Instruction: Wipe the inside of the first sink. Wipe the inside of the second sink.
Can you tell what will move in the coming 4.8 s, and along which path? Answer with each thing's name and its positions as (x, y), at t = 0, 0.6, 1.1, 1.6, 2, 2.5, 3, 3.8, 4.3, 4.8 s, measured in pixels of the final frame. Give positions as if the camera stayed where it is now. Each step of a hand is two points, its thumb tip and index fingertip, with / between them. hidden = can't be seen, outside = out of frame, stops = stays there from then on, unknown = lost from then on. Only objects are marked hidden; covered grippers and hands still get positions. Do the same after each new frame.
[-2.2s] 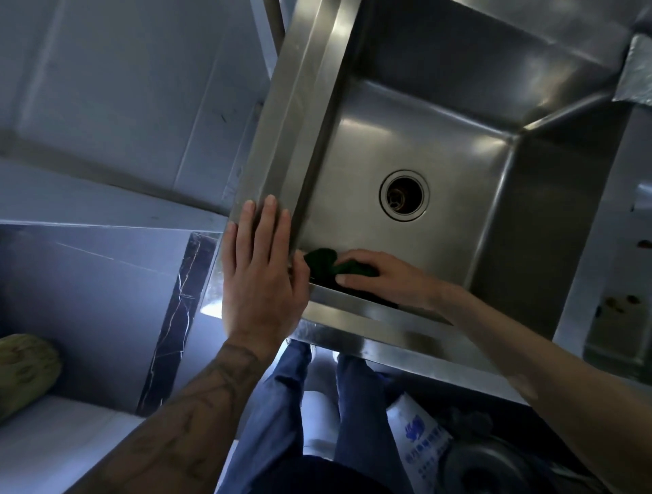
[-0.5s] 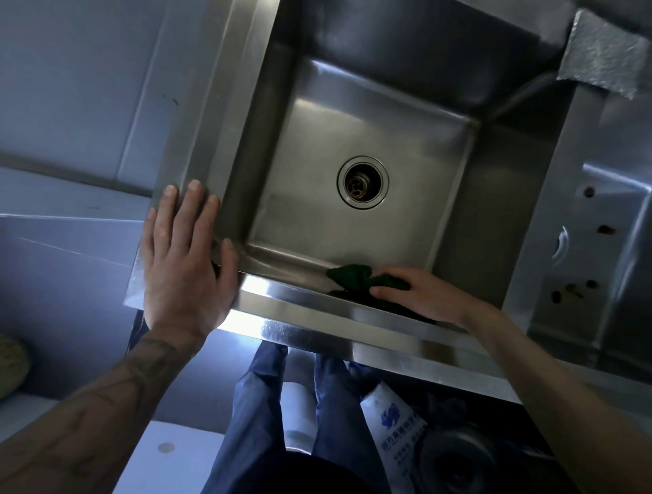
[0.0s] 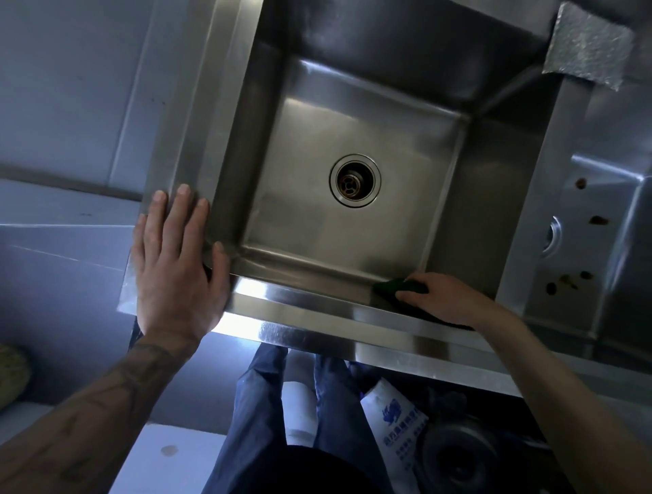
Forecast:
dark green cleaning cloth: (399, 290) (265, 240) (327, 272) (326, 259) (326, 243) (402, 251) (416, 238) (475, 240) (459, 229) (454, 220)
left hand: (215, 241)/(195, 199) (213, 241)/(193, 197) (214, 242)/(194, 199) (214, 244)/(195, 201) (301, 238)/(300, 226) (415, 256)/(398, 237) (431, 240)/(393, 240) (487, 230)/(465, 240) (473, 223)/(448, 220) (473, 214)/(445, 212)
right hand: (396, 293)/(399, 293) (249, 246)/(257, 242) (328, 277)/(325, 272) (312, 269)/(316, 263) (317, 235)/(331, 213) (461, 244)/(445, 235) (542, 262)/(536, 257) (534, 261)/(534, 255) stops

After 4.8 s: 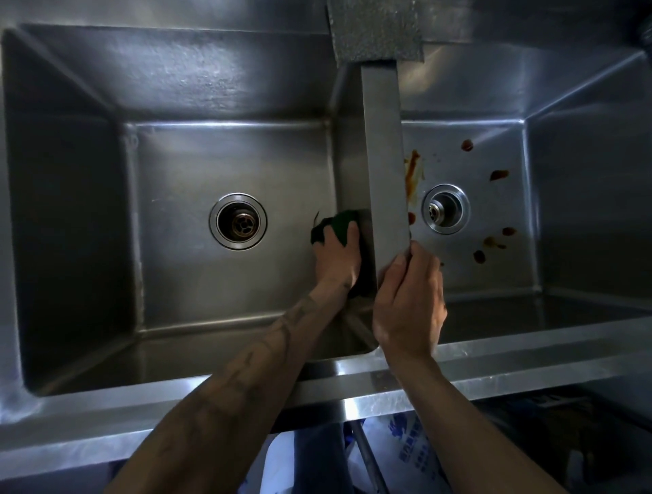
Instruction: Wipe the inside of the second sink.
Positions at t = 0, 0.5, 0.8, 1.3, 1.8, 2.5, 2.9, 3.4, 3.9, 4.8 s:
dark green cleaning cloth: (340, 230) (351, 195) (348, 194) (347, 155) (341, 138) (341, 98) (328, 112) (324, 229) (358, 282) (365, 186)
left hand: (351, 220)/(334, 223) (358, 186)/(350, 194) (353, 178)/(344, 184) (358, 146)/(347, 154) (348, 125)/(331, 134) (344, 85)/(329, 92) (334, 110)/(315, 115) (344, 241)/(323, 237) (365, 256)/(361, 259) (373, 156)/(365, 171)

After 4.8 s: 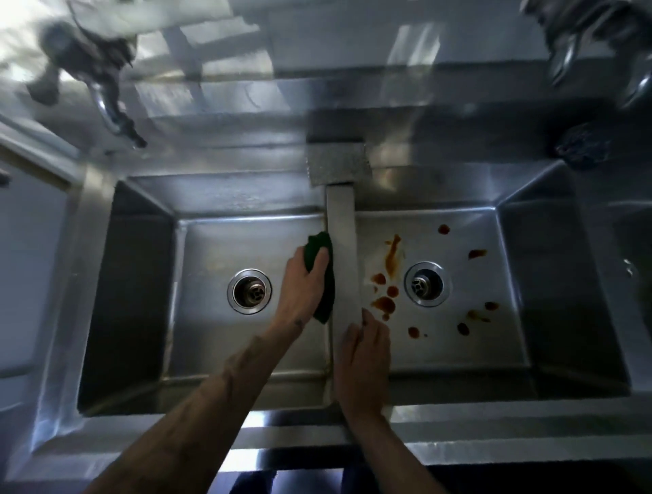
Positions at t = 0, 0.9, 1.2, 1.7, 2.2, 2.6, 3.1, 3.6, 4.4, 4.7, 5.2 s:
dark green cleaning cloth: (321, 270) (441, 254) (421, 238) (397, 242) (369, 237) (373, 236) (368, 257) (383, 255) (385, 260) (377, 285) (387, 272)
left hand: (324, 250)/(323, 258) (440, 248)/(435, 232) (395, 238)/(380, 224) (377, 258)/(361, 236) (363, 259)/(352, 231) stops
right hand: (355, 326)/(361, 314) (418, 269)/(446, 230) (411, 253)/(430, 217) (398, 241)/(413, 217) (361, 247)/(371, 230) (363, 234)/(378, 222) (361, 267)/(364, 252) (376, 258)/(378, 243) (380, 264)/(382, 248) (373, 293)/(368, 278) (380, 277)/(380, 261)

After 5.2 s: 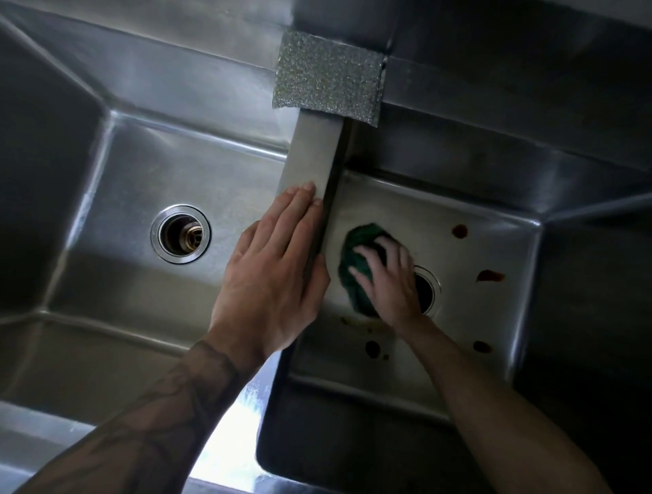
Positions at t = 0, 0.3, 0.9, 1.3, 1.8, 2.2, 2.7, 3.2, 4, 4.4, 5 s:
dark green cleaning cloth: (365, 265) (344, 288) (359, 250) (361, 255) (348, 273) (343, 274) (330, 338) (336, 334) (339, 341) (350, 348) (356, 305)
right hand: (355, 268)/(362, 247) (334, 299)/(335, 275) (350, 251)/(361, 232) (354, 257)/(363, 238) (338, 282)/(345, 261) (333, 284)/(340, 261) (324, 349)/(318, 324) (330, 342)/(323, 322) (332, 355)/(335, 333) (352, 367)/(348, 346) (348, 316)/(356, 296)

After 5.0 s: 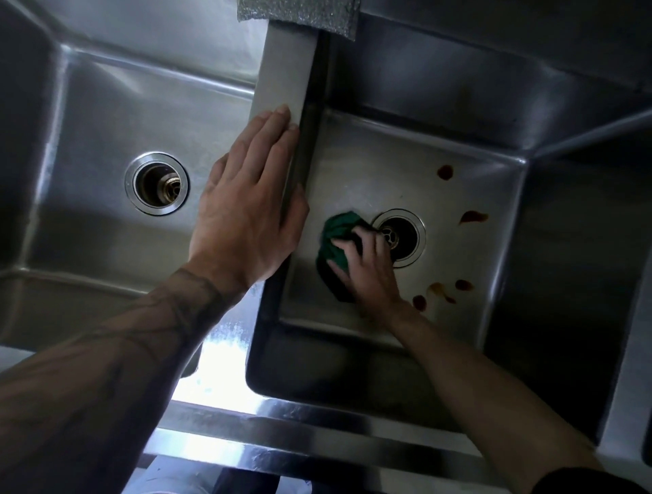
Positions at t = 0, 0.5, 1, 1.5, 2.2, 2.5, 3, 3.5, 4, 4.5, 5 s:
dark green cleaning cloth: (342, 251) (353, 293) (353, 295) (374, 278) (374, 296) (375, 313) (388, 301) (411, 280) (410, 273) (404, 292) (418, 305)
right hand: (335, 260)/(342, 242) (354, 315)/(351, 290) (356, 312)/(351, 289) (374, 286)/(377, 264) (377, 309)/(371, 286) (379, 337)/(371, 310) (389, 316)/(387, 289) (406, 277)/(419, 255) (407, 274)/(421, 254) (405, 307)/(410, 280) (424, 326)/(420, 296)

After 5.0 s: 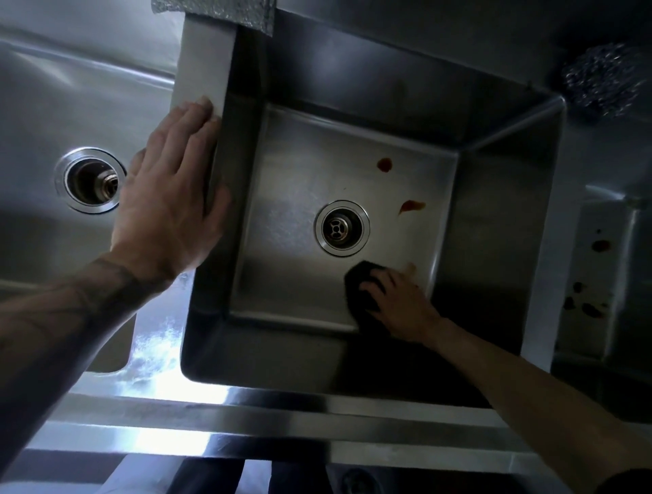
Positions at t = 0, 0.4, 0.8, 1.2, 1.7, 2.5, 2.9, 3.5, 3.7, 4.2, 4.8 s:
dark green cleaning cloth: (366, 291) (380, 300) (393, 309) (344, 300) (337, 284) (387, 228) (385, 213) (401, 206) (378, 202) (390, 186) (361, 161)
right hand: (372, 311)/(367, 282) (386, 317)/(389, 291) (387, 322)/(400, 299) (338, 324)/(342, 293) (335, 301)/(337, 269) (378, 238)/(388, 222) (377, 225)/(386, 207) (399, 212)/(407, 194) (375, 215)/(381, 195) (390, 197)/(394, 175) (352, 171)/(363, 154)

